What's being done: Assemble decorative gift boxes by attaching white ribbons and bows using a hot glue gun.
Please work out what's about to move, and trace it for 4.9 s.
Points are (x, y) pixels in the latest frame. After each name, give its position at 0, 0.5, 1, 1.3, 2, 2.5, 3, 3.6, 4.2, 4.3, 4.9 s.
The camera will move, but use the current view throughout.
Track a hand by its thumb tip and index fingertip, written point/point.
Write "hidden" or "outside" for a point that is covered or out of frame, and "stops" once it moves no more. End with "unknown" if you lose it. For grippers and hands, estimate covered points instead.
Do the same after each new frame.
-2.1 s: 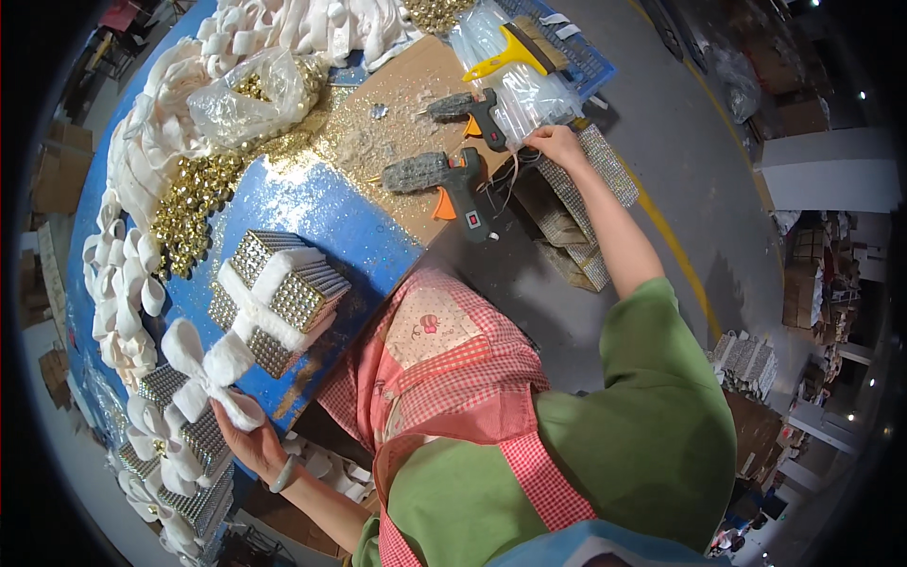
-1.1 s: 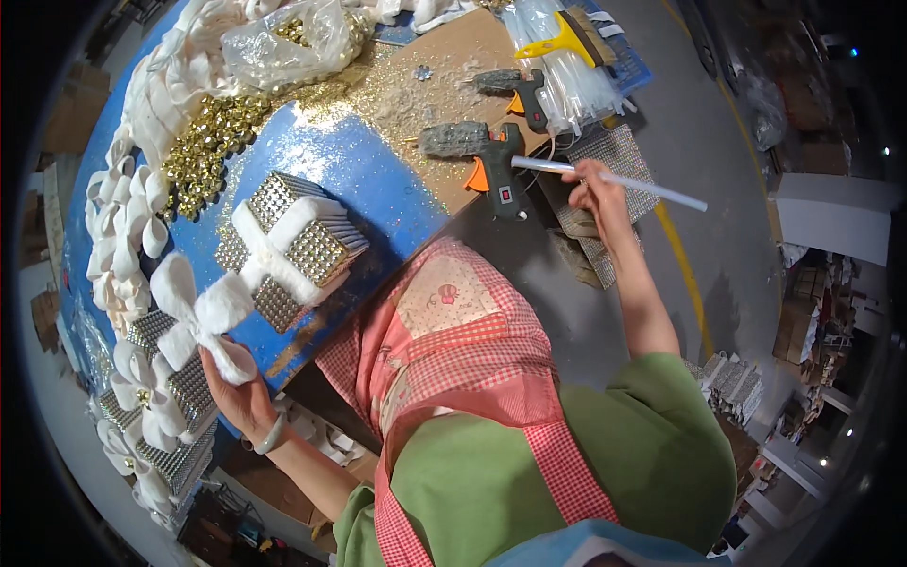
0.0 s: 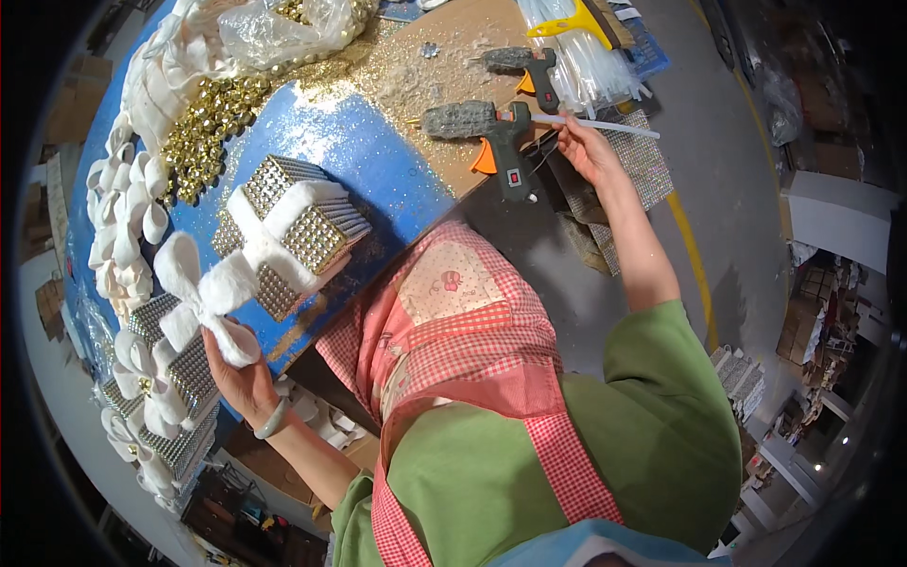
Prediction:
white fluffy ribbon bow: (204, 310) (211, 308) (229, 337) (232, 326) (238, 330) (228, 325) (259, 259) (281, 217) (295, 222) (295, 222) (285, 223)
large dark hot glue gun with orange trigger: (486, 128) (490, 125) (478, 104) (373, 149) (354, 166) (436, 113) (465, 117) (450, 124) stops
long translucent glue stick: (595, 125) (577, 131) (599, 139) (589, 126) (532, 65) (604, 119) (559, 143) (514, 169) stops
left hand: (213, 335)/(216, 316) (220, 345)/(221, 328) (232, 363)/(228, 346) (231, 356)/(227, 337) (239, 359)/(233, 338) (227, 353)/(220, 334) (241, 288)/(232, 268) (259, 248)/(255, 244) (286, 285)/(285, 296) (289, 287)/(289, 300) (283, 252)/(271, 236)
right hand: (579, 117)/(566, 115) (498, 162)/(524, 141) (514, 155)/(494, 142) (447, 211)/(422, 169) (407, 223)/(410, 187) (463, 167)/(450, 146) (487, 129)/(509, 138) (323, 215)/(326, 203) (324, 202)/(324, 198) stops

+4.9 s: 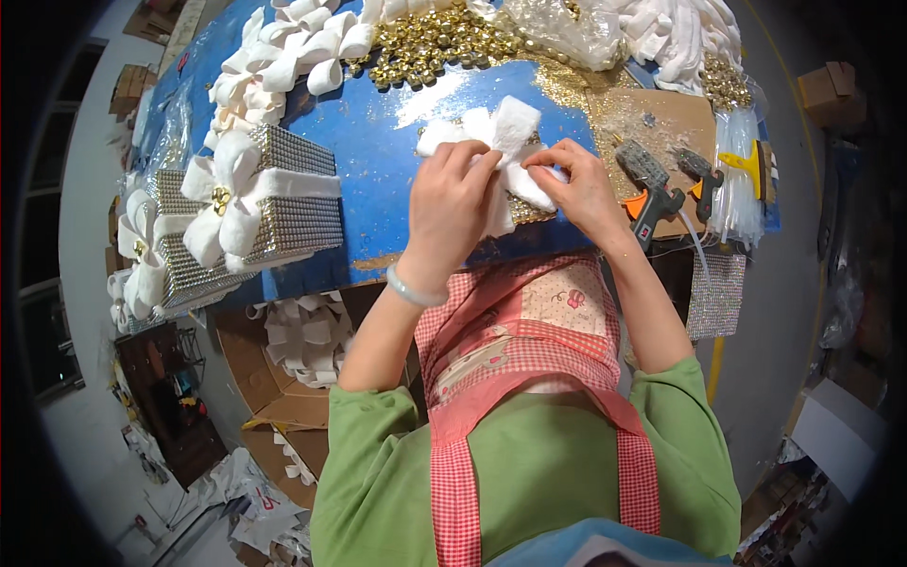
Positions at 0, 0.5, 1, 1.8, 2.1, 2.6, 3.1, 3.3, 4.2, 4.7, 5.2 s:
large dark hot glue gun with orange trigger: (652, 180) (652, 180) (652, 180) (649, 161) (615, 148) (595, 142) (598, 146) (594, 140) (579, 137) (594, 145) (606, 152)
long translucent glue stick: (696, 241) (696, 241) (696, 241) (790, 192) (783, 145) (772, 131) (783, 140) (768, 136) (779, 149) (782, 206) (796, 180)
left hand: (499, 178)/(504, 160) (493, 167)/(495, 163) (461, 172)/(466, 160) (458, 210)/(454, 209) (459, 208)/(454, 208) (459, 204)/(454, 204) (459, 204)/(453, 203) (460, 204)/(454, 204) (646, 183)/(646, 128) (715, 233)/(717, 199) (551, 244)/(554, 225)
right hand: (545, 171)/(541, 164) (615, 174)/(605, 168) (671, 228)/(654, 229) (660, 209)/(640, 191) (633, 195)/(627, 191) (611, 188)/(616, 187) (613, 194)/(619, 186) (612, 188)/(616, 184) (611, 195)/(613, 189) (613, 199)/(616, 194) (620, 203)/(626, 190)

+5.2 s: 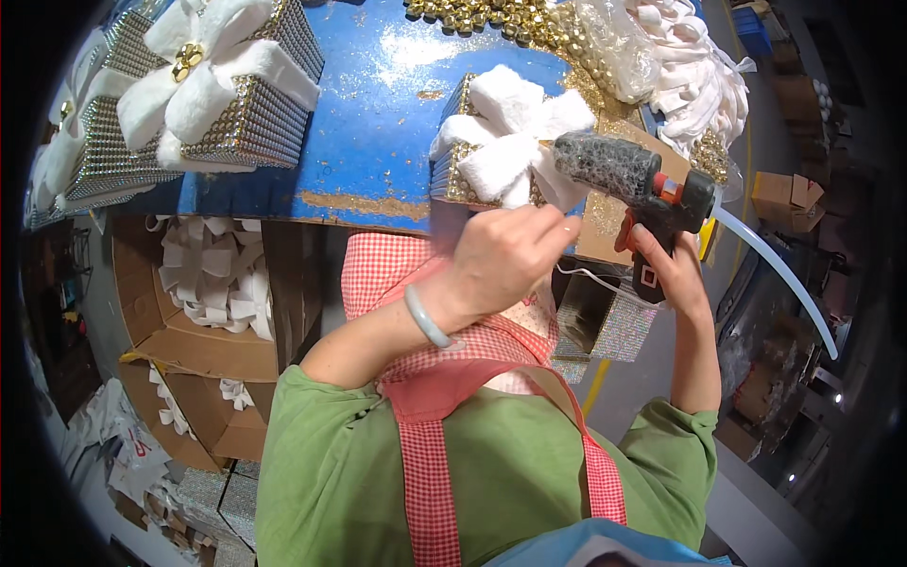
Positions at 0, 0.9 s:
large dark hot glue gun with orange trigger: (638, 179) (670, 229)
long translucent glue stick: (787, 274) (716, 323)
left hand: (567, 242)/(580, 226) (506, 240)/(524, 227)
right hand: (640, 229)/(640, 217) (667, 256)/(647, 242)

